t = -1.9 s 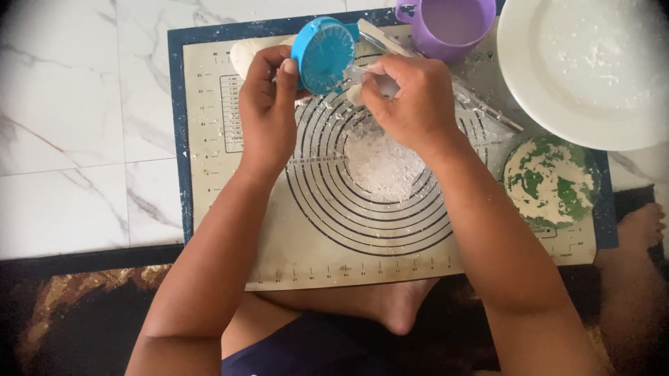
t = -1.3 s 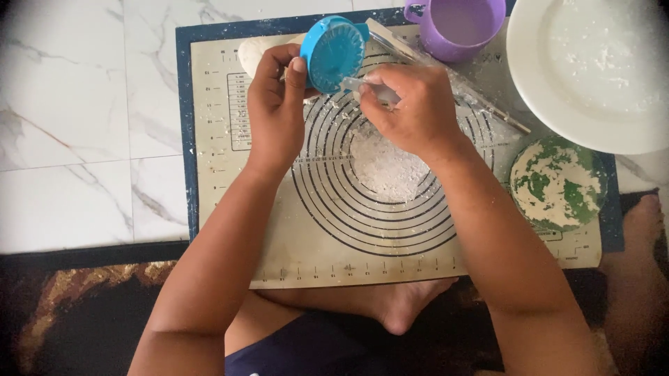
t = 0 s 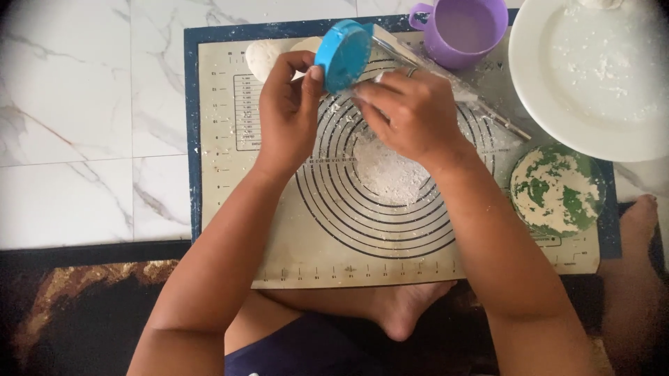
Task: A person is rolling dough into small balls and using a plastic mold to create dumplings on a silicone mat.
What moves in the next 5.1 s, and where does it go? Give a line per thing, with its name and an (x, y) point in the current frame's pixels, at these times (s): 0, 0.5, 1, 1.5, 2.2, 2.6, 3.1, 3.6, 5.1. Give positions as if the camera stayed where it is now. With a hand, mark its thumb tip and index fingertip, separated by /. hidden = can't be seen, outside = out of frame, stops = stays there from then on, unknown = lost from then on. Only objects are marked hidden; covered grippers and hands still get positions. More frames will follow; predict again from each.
blue plastic dumpling mold: (344, 55) (347, 55) (309, 40) (260, 126) (230, 135) stops
clear plastic scraper stick: (413, 94) (453, 99) (485, 99) (469, 117) (452, 137) stops
small dough piece: (371, 97) (371, 97) (371, 97) (380, 97) (367, 113) (347, 113) (334, 105) (369, 66) (370, 79)
smooth dough ball: (264, 60) (264, 60) (264, 60) (264, 60) (264, 60) (264, 60) (264, 60) (266, 58) (273, 44)
left hand: (319, 73)/(320, 64) (321, 73)/(317, 68) (280, 55)/(284, 47) (254, 91)/(263, 98) (203, 57)/(208, 53) (209, 56)/(216, 46) (226, 46)/(225, 36) (277, 63)/(256, 30) (249, 50)/(283, 31)
right hand: (362, 91)/(357, 87) (373, 77)/(372, 79) (393, 75)/(391, 81) (386, 97)/(385, 71) (376, 118)/(367, 105) (357, 117)/(348, 108) (345, 111)/(335, 106) (375, 69)/(373, 39) (371, 93)/(364, 55)

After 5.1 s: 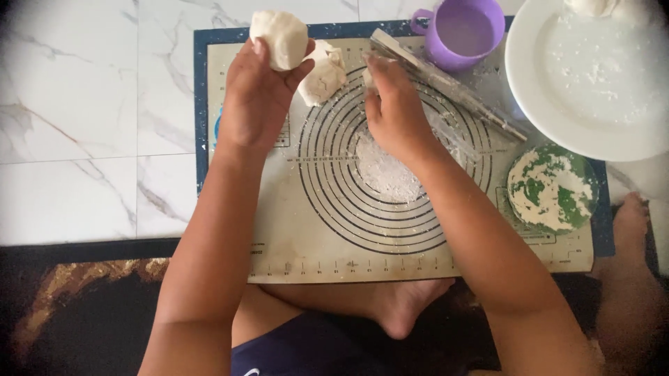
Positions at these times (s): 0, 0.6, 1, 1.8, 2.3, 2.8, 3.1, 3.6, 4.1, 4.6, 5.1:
small dough piece: (369, 79) (358, 101) (351, 116) stops
smooth dough ball: (279, 40) (360, 101) outside outside outside outside (495, 18) (410, 104) (396, 104) (386, 83) (411, 95)
left hand: (257, 45)/(288, 29) (353, 113)/(355, 69) (284, 45)/(296, 22) (292, 45)/(304, 34) (292, 47)/(303, 37) (288, 49)/(298, 41) (294, 51)/(302, 46) (305, 57)/(310, 52) (298, 57)/(303, 52) stops
right hand: (370, 92)/(364, 55) (343, 124)/(351, 68) (479, 31)/outside outside (500, 5)/outside outside outside (437, 45)/(418, 79) (427, 47)/(391, 67) (409, 59)/(383, 50) (450, 45)/(414, 68)

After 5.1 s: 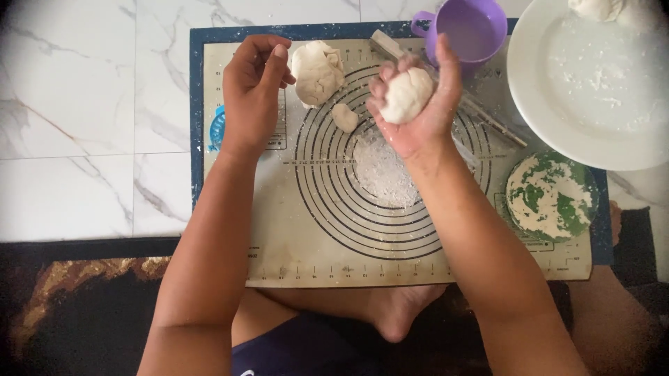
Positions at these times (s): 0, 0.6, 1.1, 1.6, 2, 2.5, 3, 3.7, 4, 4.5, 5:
smooth dough ball: (407, 95) (397, 68) (407, 83) (403, 97) (406, 87) (394, 78) (395, 97) (389, 75) (397, 91) (409, 63) (423, 90)
right hand: (445, 44)/(407, 68) (446, 40)/(391, 28) (433, 39)/(398, 56) (405, 62)/(399, 73) (426, 42)/(400, 59) (407, 50)/(387, 50) (400, 50)/(391, 70) (409, 42)/(380, 36) (403, 51)/(390, 68) (433, 37)/(406, 22) (433, 41)/(423, 63)

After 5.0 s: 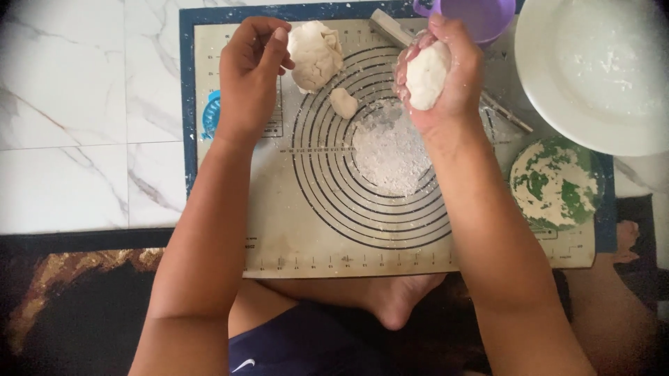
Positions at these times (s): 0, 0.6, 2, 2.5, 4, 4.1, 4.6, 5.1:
smooth dough ball: (428, 76) (414, 79) (407, 88) (384, 100) (384, 93) (391, 75) (424, 82) (404, 49)
right hand: (439, 23)/(428, 48) (408, 98)/(407, 62) (402, 99)/(407, 56) (370, 130)/(375, 88) (385, 106)/(382, 61) (406, 70)/(395, 34) (458, 21)/(421, 49) (434, 30)/(411, 15)

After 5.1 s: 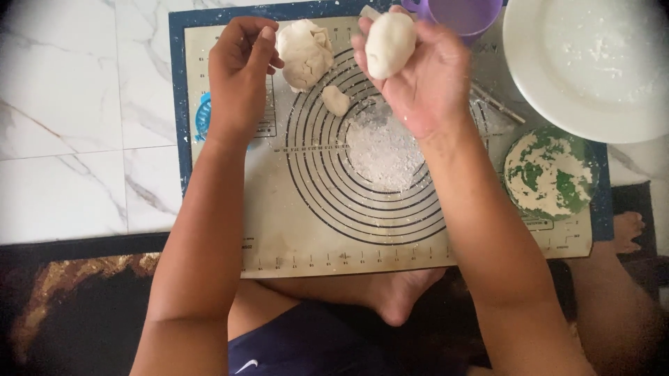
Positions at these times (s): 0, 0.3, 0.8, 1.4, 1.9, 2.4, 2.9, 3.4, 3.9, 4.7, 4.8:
smooth dough ball: (390, 45) (406, 56) (407, 76) (402, 74) (408, 87) (405, 57) (408, 61) (405, 85) (410, 84) (400, 60) (405, 79)
right hand: (419, 25)/(395, 10) (420, 29)/(404, 20) (421, 23)/(407, 52) (436, 25)/(408, 37) (453, 19)/(410, 55) (452, 22)/(416, 28) (419, 37)/(412, 18) (437, 23)/(405, 59) (440, 18)/(413, 48) (414, 30)/(402, 20) (441, 22)/(409, 48)

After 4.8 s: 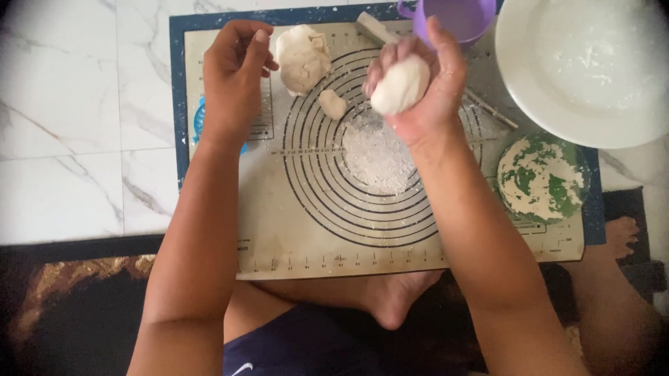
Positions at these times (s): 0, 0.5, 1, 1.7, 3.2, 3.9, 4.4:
smooth dough ball: (400, 86) (393, 42) (402, 81) (417, 66) (397, 78) (373, 61) outside
left hand: (263, 39)/(271, 35) (266, 40)/(274, 35) (264, 40)/(273, 34) (260, 38)/(271, 34) (257, 37)/(270, 35) (252, 36)/(265, 32) (250, 32)/(263, 30)
right hand: (435, 31)/(404, 55) (430, 24)/(402, 12) (402, 46)/(401, 49) (446, 27)/(416, 28) (411, 29)/(386, 43) (376, 63)/(379, 17) (482, 13)/outside

